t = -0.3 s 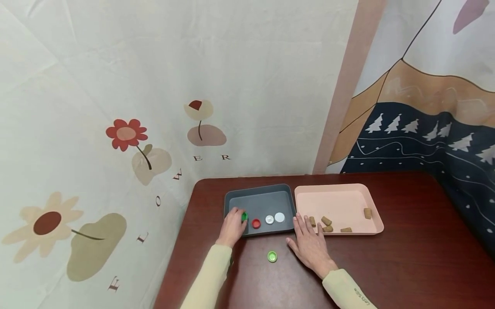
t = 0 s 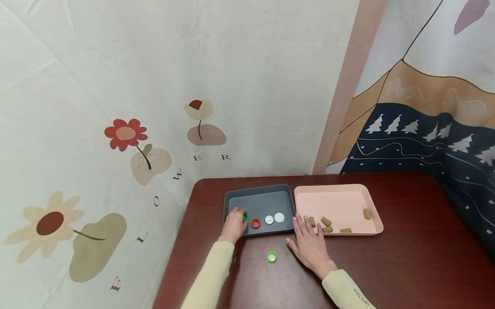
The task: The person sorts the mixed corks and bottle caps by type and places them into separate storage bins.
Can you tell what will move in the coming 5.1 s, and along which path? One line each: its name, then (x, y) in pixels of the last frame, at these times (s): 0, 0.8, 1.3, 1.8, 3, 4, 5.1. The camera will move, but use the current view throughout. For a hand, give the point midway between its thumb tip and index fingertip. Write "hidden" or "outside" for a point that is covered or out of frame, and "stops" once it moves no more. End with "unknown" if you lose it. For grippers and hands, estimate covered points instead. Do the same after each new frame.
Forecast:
lime green bottle cap: (271, 257) (271, 257) (271, 257) (271, 257) (272, 257) (257, 225) hidden
left hand: (240, 218) (247, 220) (257, 237) (268, 256) (267, 260) (252, 226) unknown

